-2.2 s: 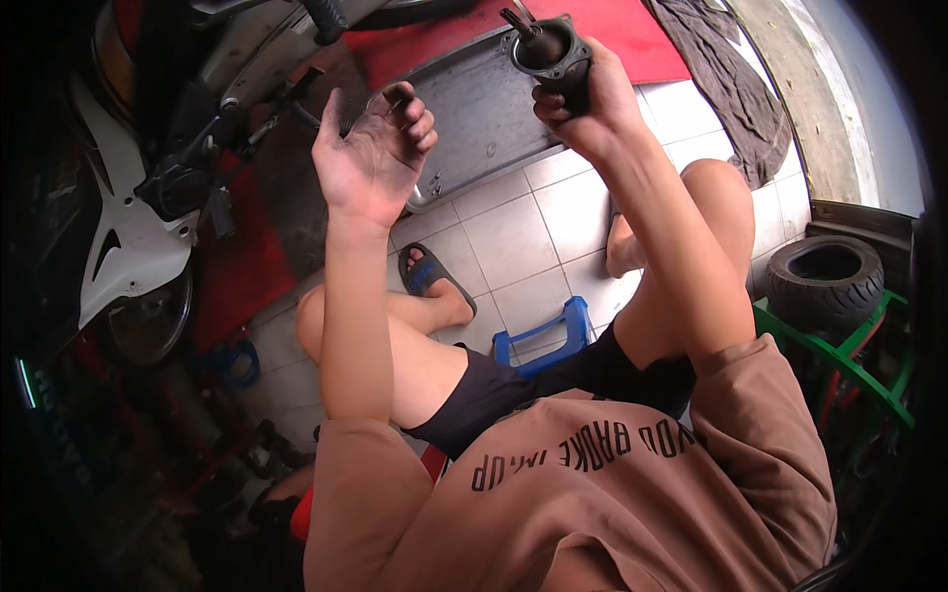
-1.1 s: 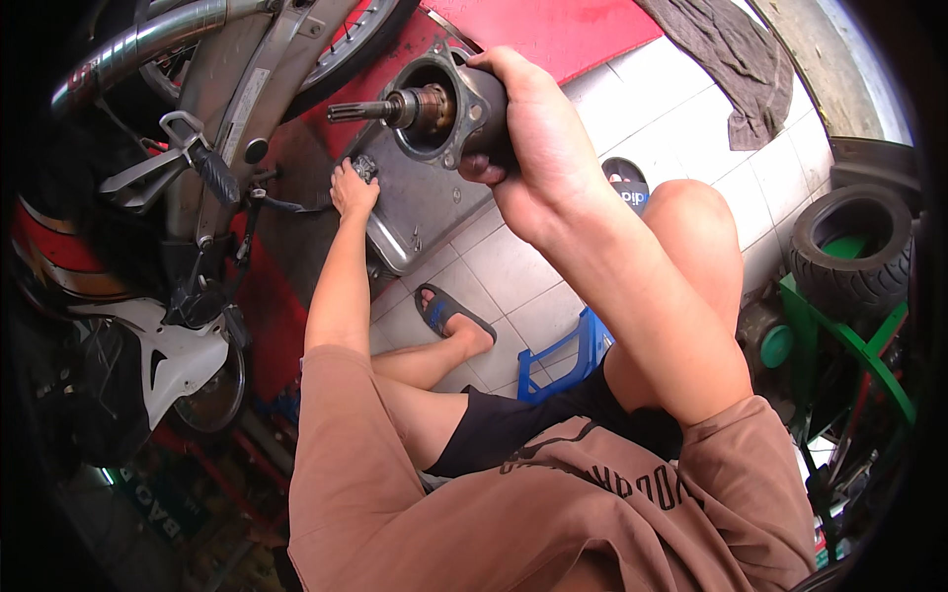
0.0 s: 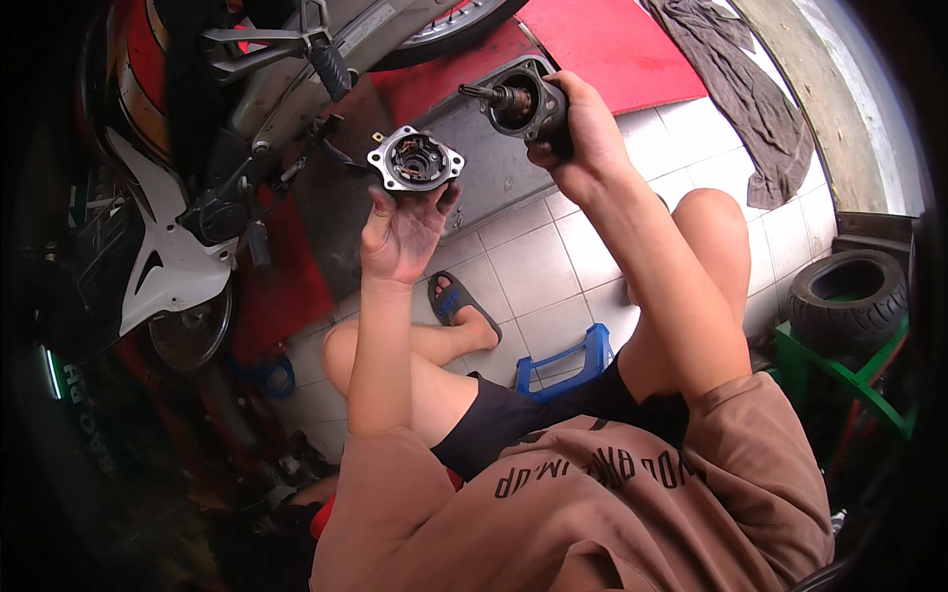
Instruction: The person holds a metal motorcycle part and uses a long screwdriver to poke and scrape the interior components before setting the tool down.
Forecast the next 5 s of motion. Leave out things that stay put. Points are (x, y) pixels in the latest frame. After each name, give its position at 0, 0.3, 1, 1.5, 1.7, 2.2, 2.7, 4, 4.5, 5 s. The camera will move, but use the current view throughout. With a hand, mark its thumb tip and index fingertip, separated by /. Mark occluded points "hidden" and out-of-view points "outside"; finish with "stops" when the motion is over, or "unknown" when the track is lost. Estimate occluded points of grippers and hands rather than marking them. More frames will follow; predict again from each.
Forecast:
cylindrical starter motor housing with shaft: (536, 108) (532, 122) (516, 139) (526, 143) (523, 144) (514, 142) (517, 141) (506, 160) (499, 165) (499, 167)
silver motor end cap with brushes: (415, 160) (381, 176) (423, 166) (452, 171) (451, 175) (444, 177) (448, 187) (469, 186) (462, 203) (461, 199)
left hand: (365, 192)/(413, 139) (323, 192)/(386, 131) (463, 196)/(413, 133) (485, 202)/(443, 132) (489, 209)/(444, 135) (485, 208)/(432, 140) (489, 221)/(438, 144) (504, 214)/(464, 147) stops
right hand: (547, 77)/(540, 89) (541, 91)/(530, 104) (526, 99)/(517, 112) (532, 98)/(521, 109) (529, 99)/(525, 110) (523, 101)/(516, 111) (525, 99)/(519, 109) (511, 120)/(505, 131) (506, 122)/(510, 122) (504, 123)/(507, 126)

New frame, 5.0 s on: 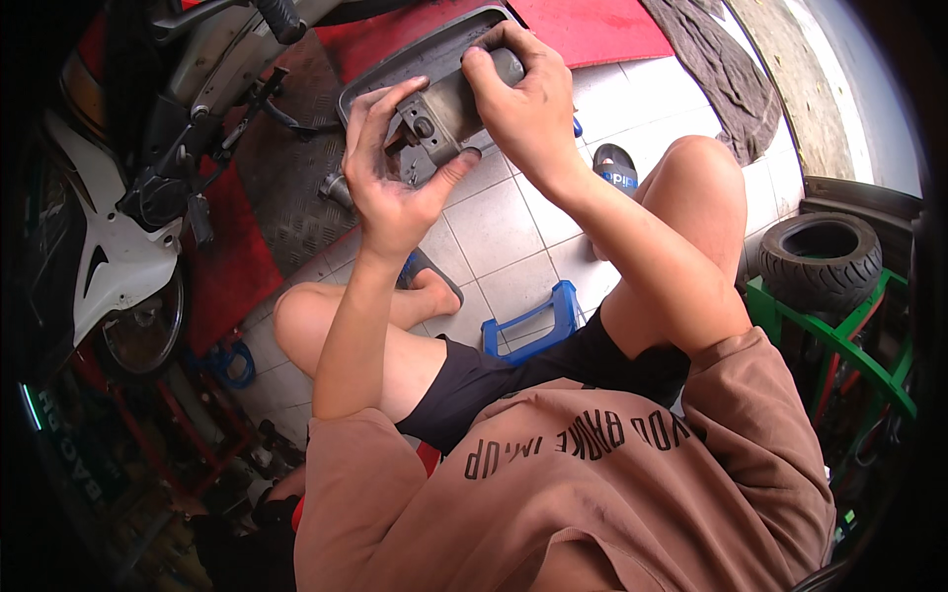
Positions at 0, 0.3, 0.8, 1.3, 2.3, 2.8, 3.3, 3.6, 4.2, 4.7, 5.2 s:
cylindrical starter motor housing with shaft: (467, 98) (463, 102) (437, 120) (413, 120) (307, 150) (355, 261) (429, 121) (476, 25) (527, 11) (541, 13) (438, 88)
silver motor end cap with brushes: (425, 130) (421, 106) (395, 118) (377, 121) (311, 181) (311, 227) (397, 67) (431, 24) outside outside (408, 41)
small dark metal plate: hidden hidden hidden hidden hidden hidden hidden (424, 147) (447, 131) (438, 76) (316, 119)
left hand: (477, 154)/(426, 81) (461, 125)/(423, 67) (437, 113)/(381, 85) (410, 101)/(373, 85) (255, 175)/(303, 142) (288, 239)/(326, 199) (226, 177)/(251, 142) (433, 149)/(425, 142) (461, 136)/(445, 129) (458, 78)/(444, 66) (327, 122)/(288, 107)
right hand: (474, 49)/(475, 55) (467, 64)/(460, 73) (439, 83)/(436, 98) (419, 86)/(425, 86) (417, 63)/(408, 89) (343, 165)/(343, 259) (437, 19)/(374, 103) outside/(439, 7) outside outside (442, 4)/(406, 59)

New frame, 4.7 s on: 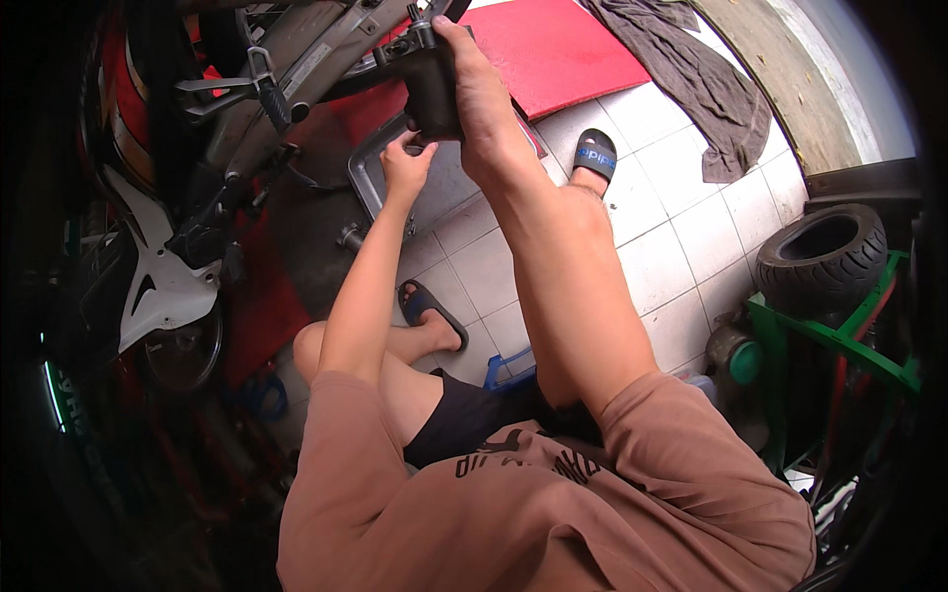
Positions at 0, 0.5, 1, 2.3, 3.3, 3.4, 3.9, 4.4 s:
cylindrical starter motor housing with shaft: (434, 93) (377, 166) (353, 198) (350, 205) (348, 205) (348, 206) (354, 204) (346, 210)
silver motor end cap with brushes: (415, 47) (352, 135) (333, 165) (330, 171) (326, 174) (326, 175) (326, 177) (320, 180)
small dark metal plate: (416, 142) (298, 197) (296, 207) (306, 191) (301, 194) (304, 194) (310, 198) (301, 204)
left hand: (432, 141)/(420, 133) (307, 198)/(278, 191) (308, 211)/(276, 196) (316, 194)/(295, 177) (310, 199)/(293, 187) (311, 200)/(293, 189) (315, 204)/(299, 196) (311, 204)/(293, 186)
right hand: (441, 24)/(411, 73) (365, 105)/(356, 146) (342, 140)/(331, 175) (339, 142)/(324, 186) (325, 152)/(330, 192) (324, 154)/(331, 192) (317, 164)/(349, 194) (317, 175)/(333, 207)

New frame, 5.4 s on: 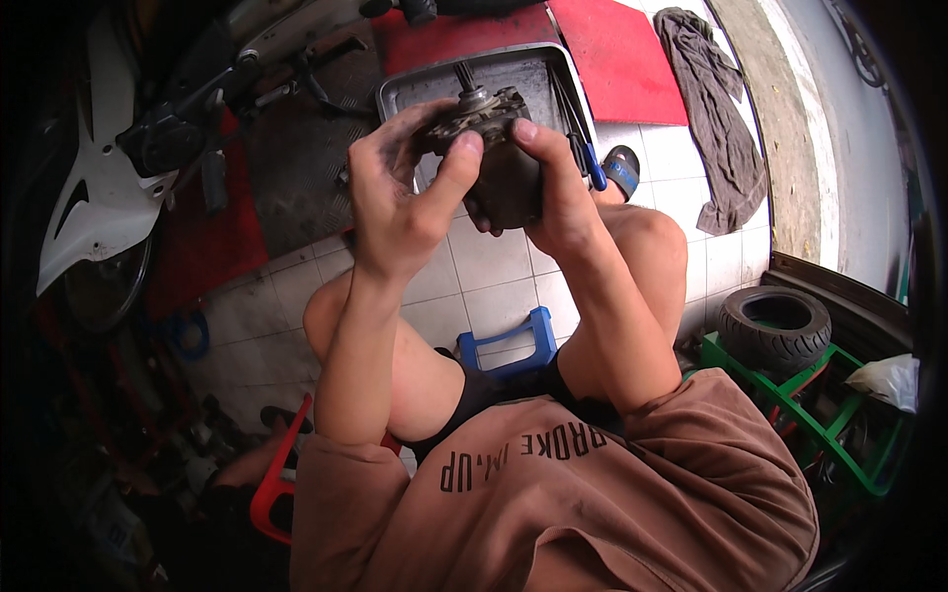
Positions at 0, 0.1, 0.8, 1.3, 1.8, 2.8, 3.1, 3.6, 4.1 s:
cylindrical starter motor housing with shaft: (504, 179) (504, 175) (437, 185) (331, 185) (272, 195) (323, 177) (353, 171) (352, 180) (355, 197)
silver motor end cap with brushes: (480, 117) (484, 113) (400, 157) (286, 180) (234, 203) hidden hidden (289, 185) hidden
long blue-handled screwdriver: (584, 142) (584, 142) (584, 142) (564, 123) (599, 134) (505, 153) (497, 160) stops
left hand: (475, 139)/(466, 107) (472, 131)/(471, 104) (388, 146)/(441, 141) (275, 179)/(313, 141) (219, 212)/(242, 170) (239, 178)/(273, 143) (270, 157)/(304, 129) (268, 169)/(309, 138) (264, 172)/(296, 140)
right hand: (509, 118)/(468, 168) (512, 114)/(469, 160) (506, 145)/(530, 224) (564, 151)/(583, 132) (606, 155)/(616, 139) (531, 156)/(561, 152) (519, 156)/(550, 152) (516, 162)/(544, 151) (513, 165)/(540, 151)

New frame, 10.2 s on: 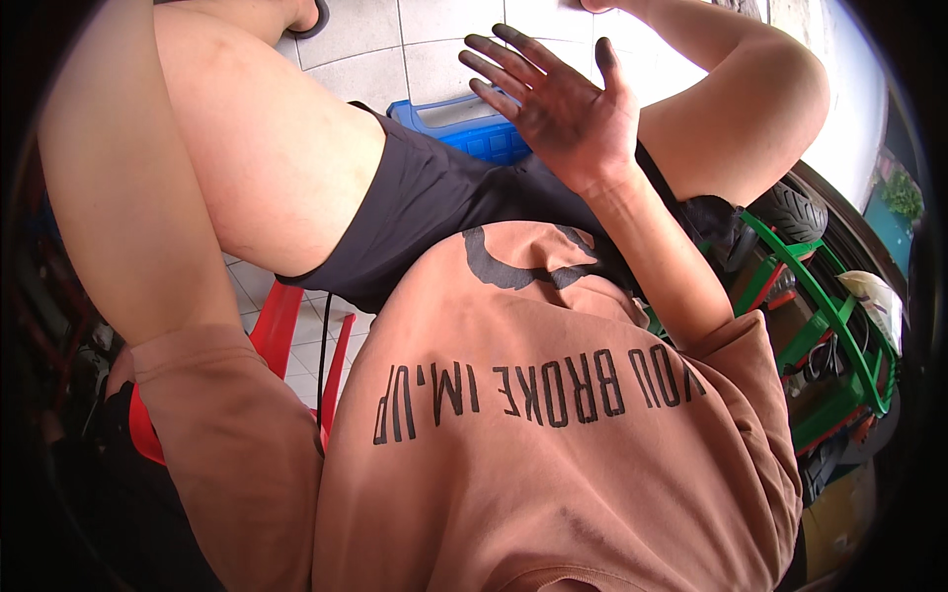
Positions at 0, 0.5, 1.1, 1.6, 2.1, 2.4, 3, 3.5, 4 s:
right hand: (611, 35)/(496, 30) (568, 41)/(477, 42) (322, 144)/(341, 145) (602, 57)/(605, 41) outside outside outside outside outside

